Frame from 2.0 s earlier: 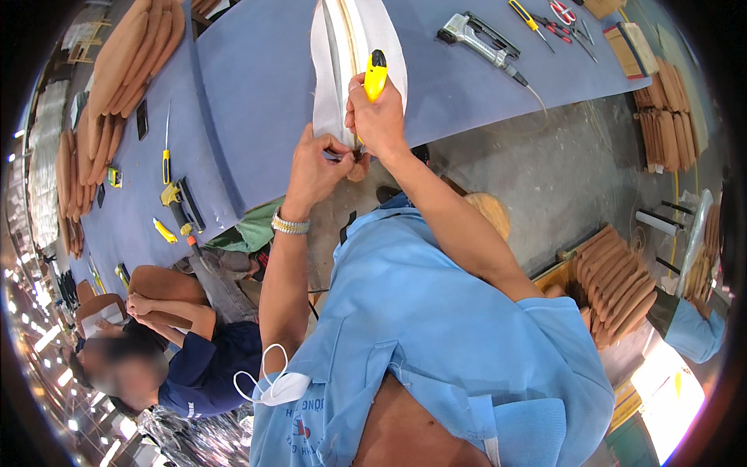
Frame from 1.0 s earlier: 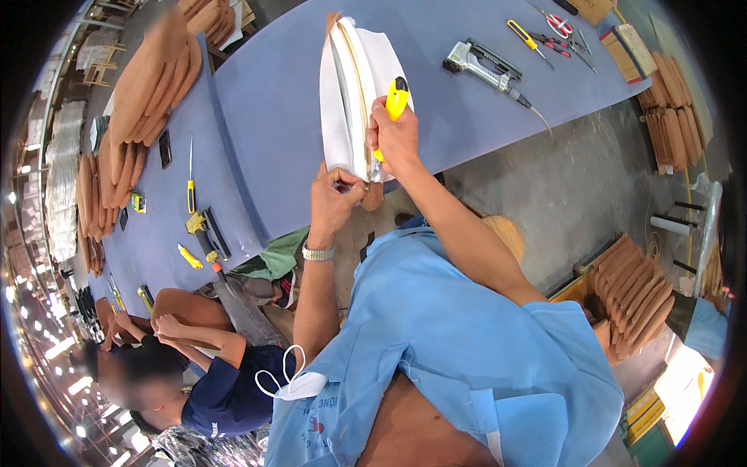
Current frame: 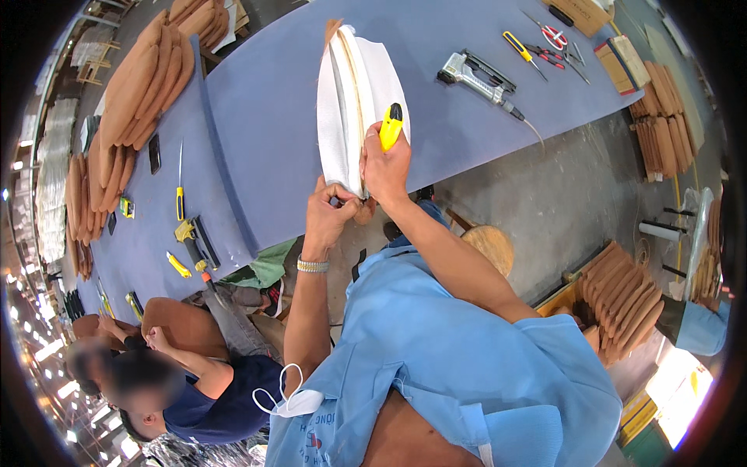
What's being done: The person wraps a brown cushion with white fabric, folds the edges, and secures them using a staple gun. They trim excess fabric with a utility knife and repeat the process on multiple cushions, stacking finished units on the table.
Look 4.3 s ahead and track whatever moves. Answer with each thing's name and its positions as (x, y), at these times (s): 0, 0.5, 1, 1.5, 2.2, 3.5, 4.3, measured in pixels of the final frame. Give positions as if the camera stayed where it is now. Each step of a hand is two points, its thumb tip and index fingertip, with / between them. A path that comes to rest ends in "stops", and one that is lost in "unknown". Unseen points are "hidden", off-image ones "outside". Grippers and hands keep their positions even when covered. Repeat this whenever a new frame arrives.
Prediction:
brown cushion with white lining: (355, 110) (351, 114) (321, 113) (313, 144) (313, 144) (320, 148) (384, 115)
yellow utility knife: (390, 132) (384, 128) (322, 145) (401, 178) (537, 145) (537, 81) (537, 81)
left hand: (355, 202)/(351, 204) (325, 193)/(321, 198) (264, 219)/(260, 223) (388, 276)/(388, 276) (375, 199)/(384, 192) (282, 183)/(271, 184) (336, 128)/(341, 138)
right hand: (369, 131)/(371, 134) (365, 123)/(366, 126) (313, 143)/(311, 132) (399, 173)/(396, 155) (532, 147)/(534, 137) (390, 77)/(378, 62) (423, 92)/(422, 92)

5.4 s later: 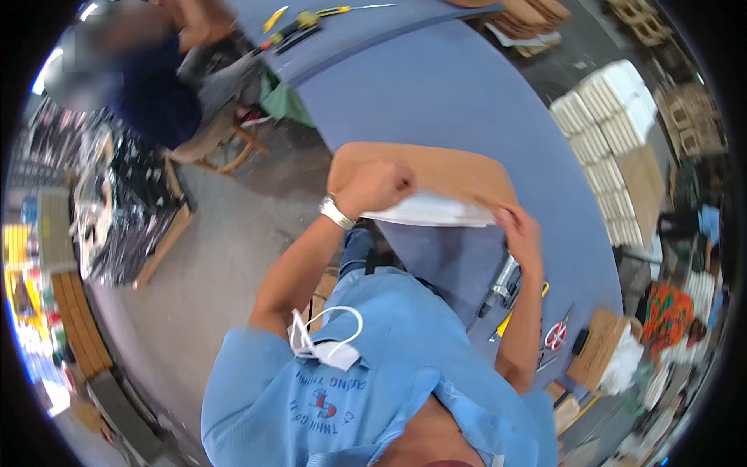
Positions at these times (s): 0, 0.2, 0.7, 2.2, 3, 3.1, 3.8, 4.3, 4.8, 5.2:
brown cushion with white lining: (426, 183) (420, 202) (423, 194) (452, 214) (450, 200) (433, 200) (460, 210) (438, 203) (453, 199) (446, 215)
left hand: (414, 191)/(410, 187) (389, 233)/(389, 231) (336, 168)/(339, 178) (441, 181)/(429, 181) (441, 174)/(429, 176) (439, 173)/(430, 175) (499, 178)/(484, 179) (377, 199)/(366, 172) (406, 248)/(400, 212) (374, 236)/(389, 224)
right hand: (489, 212)/(488, 202) (504, 236)/(504, 229) (520, 181)/(510, 183) (536, 197)/(524, 193) (474, 203)/(473, 196) (529, 191)/(524, 188) (502, 188)/(498, 190) (511, 173)/(505, 172) (401, 235)/(410, 209) (449, 248)/(441, 209)

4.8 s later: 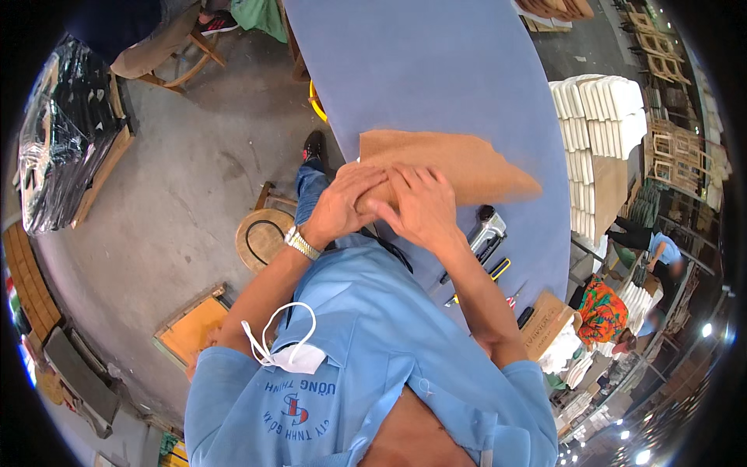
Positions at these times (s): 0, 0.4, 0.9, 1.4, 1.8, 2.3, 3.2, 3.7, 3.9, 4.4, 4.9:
brown cushion with white lining: (444, 167) (431, 183) (405, 131) (414, 137) (454, 127) (437, 122) (435, 113) (452, 124) (451, 120) (448, 115) (449, 113)
left hand: (383, 213)/(384, 172) (351, 197)/(364, 179) (349, 139)/(351, 137) (412, 154)/(402, 143) (386, 105)/(380, 98) (374, 158)/(380, 169) (368, 117)/(359, 122) (365, 131)/(357, 129) (387, 157)/(382, 133) (390, 161)/(396, 138) (388, 151)/(375, 121)
right hand: (383, 200)/(397, 170) (427, 219)/(430, 177) (406, 168)/(412, 144) (474, 141)/(468, 150) (454, 164)/(453, 166) (433, 178)/(429, 188) (413, 154)/(406, 178) (408, 130)/(404, 161) (412, 121)/(411, 153) (403, 126)/(407, 156) (405, 130)/(411, 156)

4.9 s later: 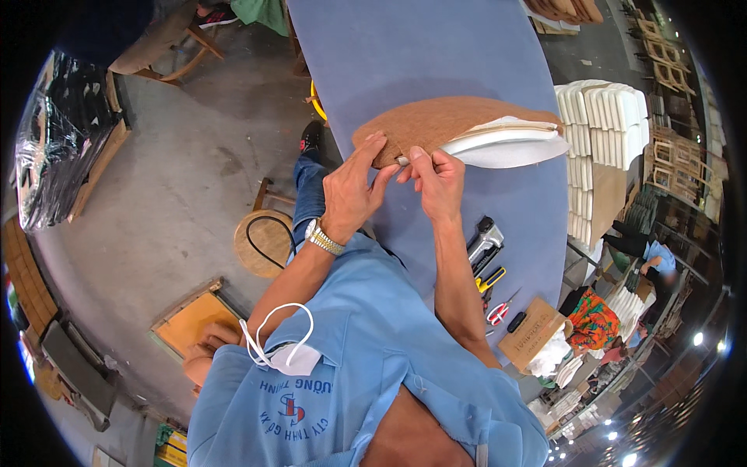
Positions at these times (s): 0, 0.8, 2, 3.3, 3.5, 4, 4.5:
brown cushion with white lining: (458, 132) (445, 123) (461, 115) (458, 110) (462, 115) (471, 136) (463, 146)
left hand: (392, 167)/(380, 137) (387, 165)/(404, 132) (387, 162)/(380, 124) (383, 73)/(404, 61) (380, 149)/(368, 116) (399, 174)/(388, 132) (405, 191)/(399, 146)
right hand: (411, 147)/(415, 174) (407, 154)/(404, 165) (407, 149)/(397, 165) (387, 147)/(376, 156) (388, 154)/(377, 160) (399, 177)/(386, 173) (468, 242)/(484, 235)

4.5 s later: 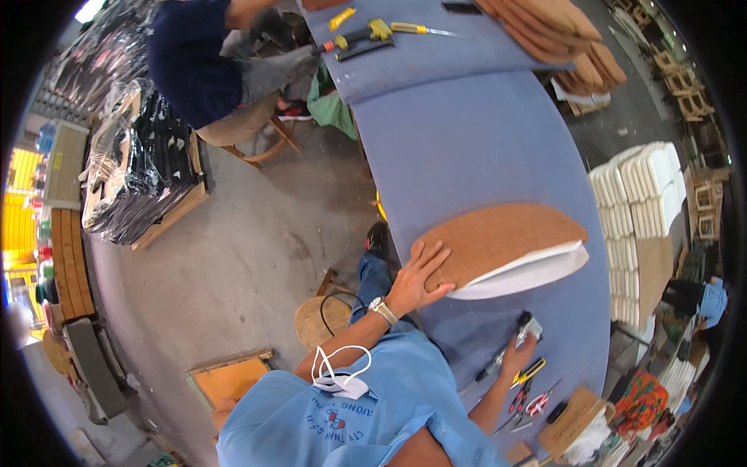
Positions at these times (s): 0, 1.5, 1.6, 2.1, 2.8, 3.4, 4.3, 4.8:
silver pneumatic staple gun: (522, 335) (471, 327) (469, 328) (478, 320) (467, 313) (465, 316) (461, 311) (496, 353)
left hand: (450, 288)/(446, 250) (437, 282)/(437, 245) (436, 282)/(435, 245) (445, 281)/(443, 241) (436, 290)/(446, 242) (433, 297)/(453, 249) (428, 272)/(447, 239) (424, 286)/(447, 260)
right hand: (510, 336)/(525, 328) (446, 327)/(464, 313) (444, 327)/(462, 313) (449, 327)/(466, 310) (448, 321)/(460, 306) (447, 325)/(457, 309) (443, 317)/(461, 301) (544, 307)/(543, 305)

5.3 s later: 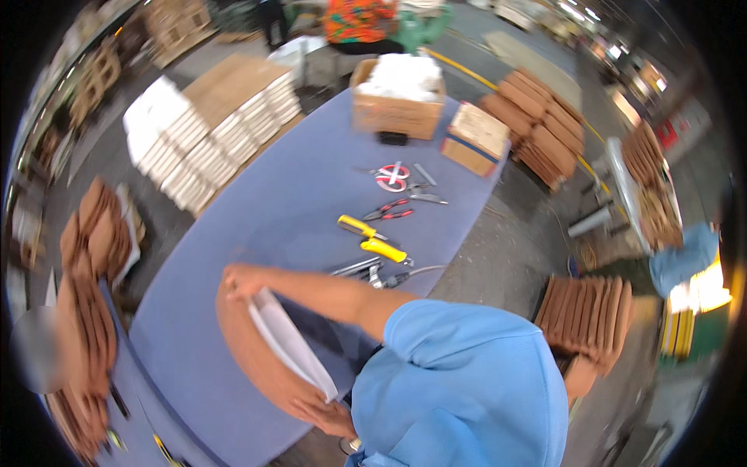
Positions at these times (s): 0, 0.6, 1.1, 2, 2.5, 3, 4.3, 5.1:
brown cushion with white lining: (271, 344) (297, 402) (292, 393) (281, 373) (284, 370) (283, 370) (274, 354) (277, 359)
left hand: (326, 402)/(295, 403) (305, 428)/(276, 414) (302, 422)/(276, 388) (305, 393)/(288, 345) (299, 390)/(285, 347) (300, 390)/(293, 348) (286, 365)/(274, 323) (280, 340)/(265, 317)
right hand: (226, 306)/(227, 295) (283, 348)/(293, 345) (289, 356)/(297, 352) (296, 350)/(302, 351) (300, 346)/(307, 350) (299, 351)/(307, 352) (285, 337)/(291, 338) (285, 340)/(286, 339)

